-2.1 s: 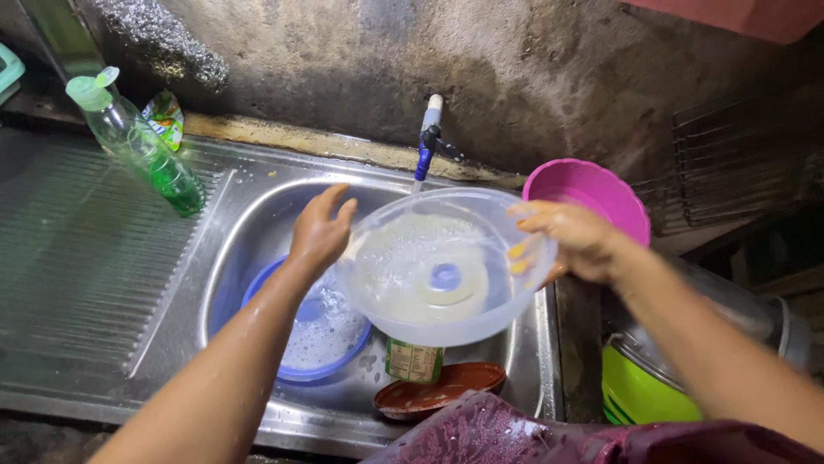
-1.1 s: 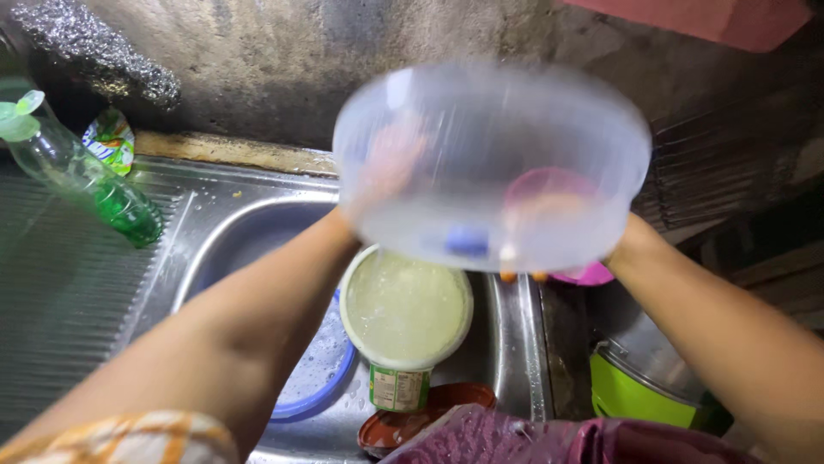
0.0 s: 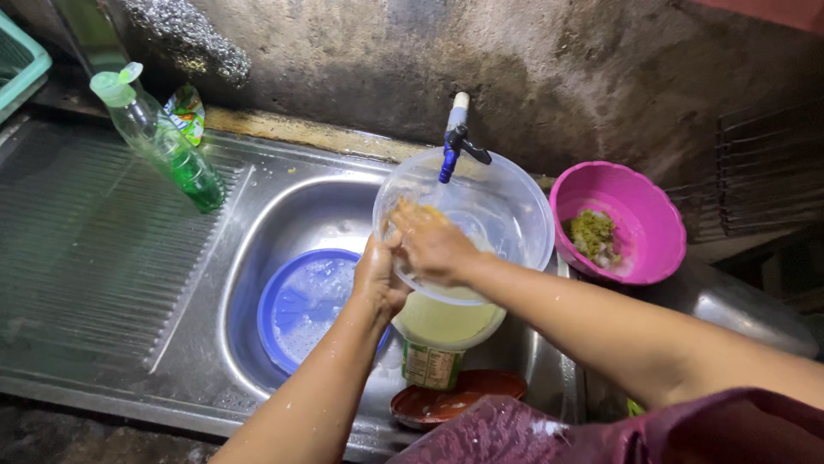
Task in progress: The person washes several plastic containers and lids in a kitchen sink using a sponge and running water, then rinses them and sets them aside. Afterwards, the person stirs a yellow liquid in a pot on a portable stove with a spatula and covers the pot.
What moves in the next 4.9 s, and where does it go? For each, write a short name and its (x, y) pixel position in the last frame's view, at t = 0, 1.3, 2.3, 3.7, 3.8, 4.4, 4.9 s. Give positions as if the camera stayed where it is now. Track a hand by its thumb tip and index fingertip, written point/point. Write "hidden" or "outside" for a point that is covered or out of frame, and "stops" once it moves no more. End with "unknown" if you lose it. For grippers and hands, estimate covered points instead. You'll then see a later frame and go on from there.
clear plastic dome cover with blue knob: (463, 226) (428, 235) (216, 241) (125, 312) (123, 313) (99, 329) (99, 329)
round blue plastic tray: (319, 312) (319, 312) (319, 312) (319, 312) (319, 312) (319, 312) (276, 334)
left hand: (398, 232)/(395, 220) (346, 239)/(364, 253) (175, 250)/(174, 251) (53, 364)/(72, 373) (57, 359)/(79, 372) (130, 325)/(73, 321) (277, 391)/(281, 383)
right hand: (410, 225)/(407, 207) (501, 237)/(495, 229) (408, 245)/(398, 250) (323, 258)/(314, 262) (306, 263)/(297, 269) (260, 297)/(254, 303) (352, 372)/(341, 354)

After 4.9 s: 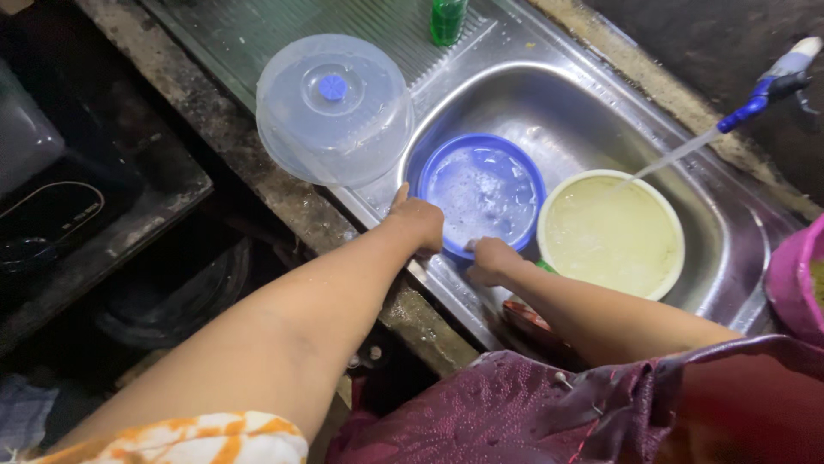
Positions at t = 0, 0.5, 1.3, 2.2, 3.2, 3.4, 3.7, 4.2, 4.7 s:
round blue plastic tray: (480, 196) (483, 199) (479, 195) (477, 173) (483, 176) (482, 173) (544, 143) (637, 192) (628, 179)
left hand: (422, 246)/(424, 242) (429, 249)/(431, 245) (492, 180)/(499, 147) (464, 118)/(458, 125) (463, 129)/(450, 141) (467, 126)/(460, 130) (546, 155)/(560, 139) (581, 173)/(536, 152) (549, 185)/(549, 177)
right hand: (473, 271)/(469, 251) (476, 256)/(470, 255) (513, 174)/(513, 155) (583, 169)/(579, 172) (580, 194)/(556, 198) (544, 133)/(519, 136) (628, 131)/(601, 151) (699, 227)/(686, 210) (703, 225)/(699, 192)

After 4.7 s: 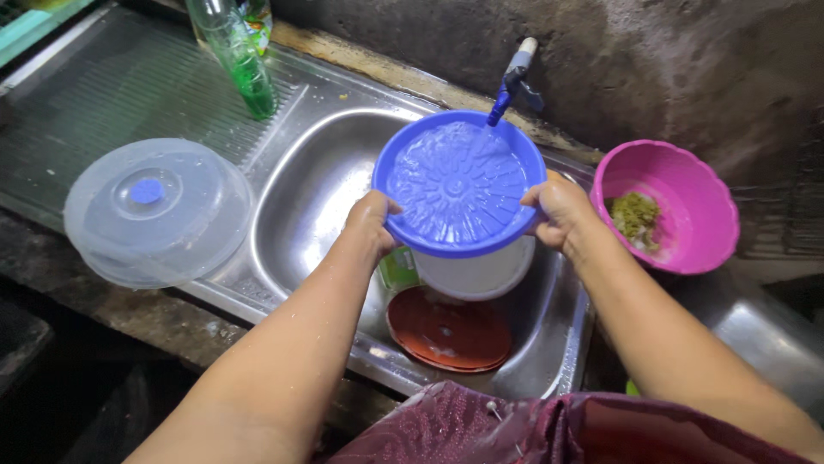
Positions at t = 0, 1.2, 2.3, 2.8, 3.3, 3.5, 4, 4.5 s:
round blue plastic tray: (458, 182) (455, 179) (451, 181) (418, 171) (498, 199) (447, 177) (450, 180) (461, 167)
left hand: (399, 206)/(402, 199) (399, 191)/(407, 189) (398, 207)/(405, 198) (351, 128)/(375, 144) (423, 178)/(430, 189) (370, 143)/(384, 157) (376, 154)/(383, 160) (398, 188)/(390, 160)
right hand: (524, 200)/(515, 175) (427, 196)/(421, 162) (478, 253)/(467, 222) (484, 142)/(471, 141) (575, 194)/(556, 186) (522, 171)/(501, 168) (516, 141)/(496, 143) (555, 116)/(559, 99)

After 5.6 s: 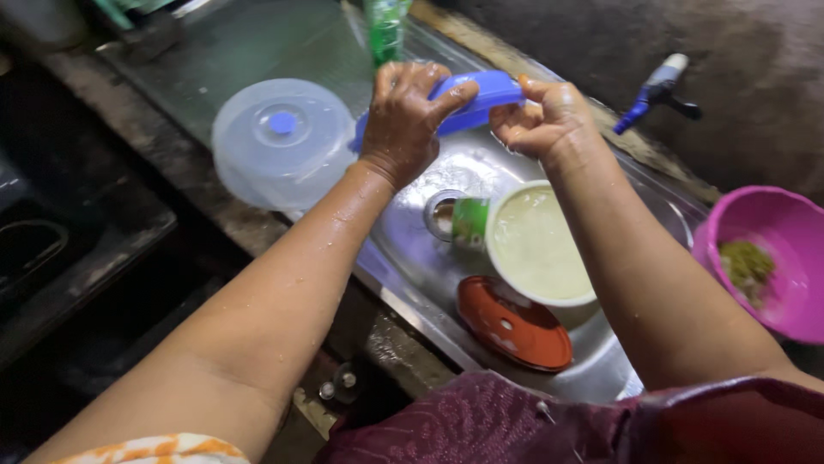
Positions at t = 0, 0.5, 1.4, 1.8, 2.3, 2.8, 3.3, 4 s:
round blue plastic tray: (451, 106) (288, 55) (272, 102) (265, 94) (285, 99) stops
small plastic tub with green label: (470, 220) (470, 220) (470, 220) (470, 220) (431, 191) (450, 191) (451, 202) (540, 185)
left hand: (434, 109)/(471, 88) (249, 97)/(203, 64) (245, 140)/(222, 136) (252, 142)/(230, 133) (414, 206)/(414, 193) (435, 244)/(440, 234) (442, 238)/(441, 240) (522, 181)/(530, 177)
right hand: (525, 72)/(506, 81) (369, 75)/(360, 73) (331, 122)/(330, 119) (347, 129)/(344, 129) (530, 209)/(525, 212) (511, 216)/(496, 218) (503, 219)/(489, 222) (674, 115)/(681, 99)

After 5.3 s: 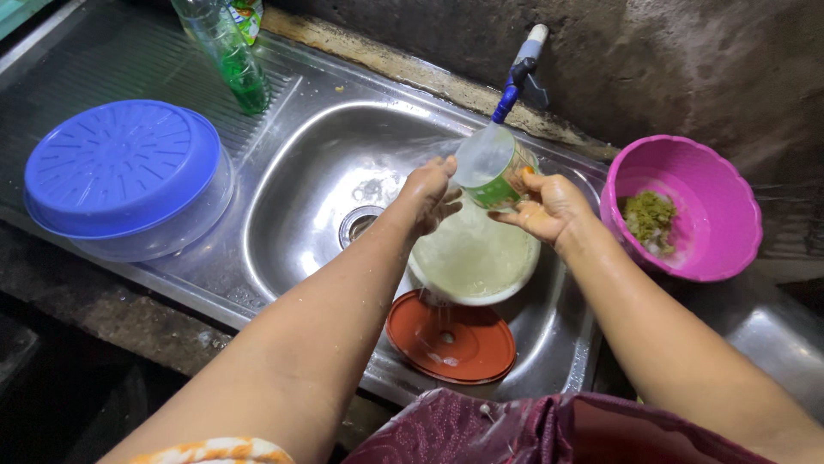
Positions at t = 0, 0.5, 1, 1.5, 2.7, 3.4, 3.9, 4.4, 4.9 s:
small plastic tub with green label: (493, 168) (468, 163) (470, 165) (478, 171) (466, 172) (473, 153) (254, 108) (96, 133) (92, 137)
left hand: (455, 155)/(441, 156) (454, 174)/(458, 172) (453, 176)/(447, 160) (464, 174)/(468, 152) (461, 180)/(459, 150) (447, 148)/(436, 166) (237, 119)/(239, 130) (73, 137)/(87, 156) (61, 144)/(84, 173)
right hand: (522, 170)/(505, 168) (487, 197)/(475, 189) (482, 195)/(483, 188) (509, 156)/(519, 141) (464, 188)/(463, 179) (509, 165)/(493, 154) (366, 167)/(362, 161) (163, 124)/(162, 121) (156, 142)/(166, 142)

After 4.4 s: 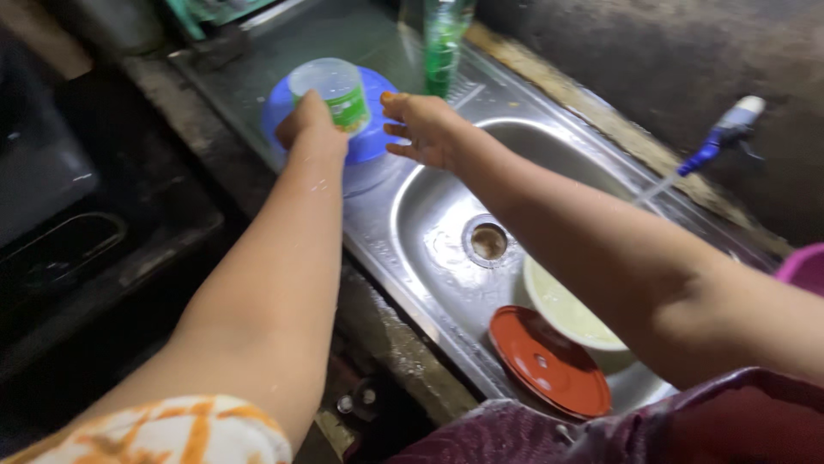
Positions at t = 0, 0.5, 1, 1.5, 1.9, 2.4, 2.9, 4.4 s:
red pot lid with black knob: (548, 362) (548, 362) (557, 382) (521, 271) (510, 241) (511, 225) (569, 222) (652, 272)
left hand: (312, 93)/(308, 110) (305, 96)/(303, 123) (470, 232)/(466, 240) (510, 244)/(507, 251) (489, 226)/(485, 217) (489, 203)/(491, 199) (578, 181)/(563, 187) (585, 239)/(589, 239)
right hand: (386, 104)/(379, 100) (370, 116)/(371, 118) (500, 341)/(492, 325) (536, 274)/(530, 262) (574, 265)/(556, 264) (594, 268)/(581, 266) (581, 236)/(589, 204) (715, 311)/(702, 285)

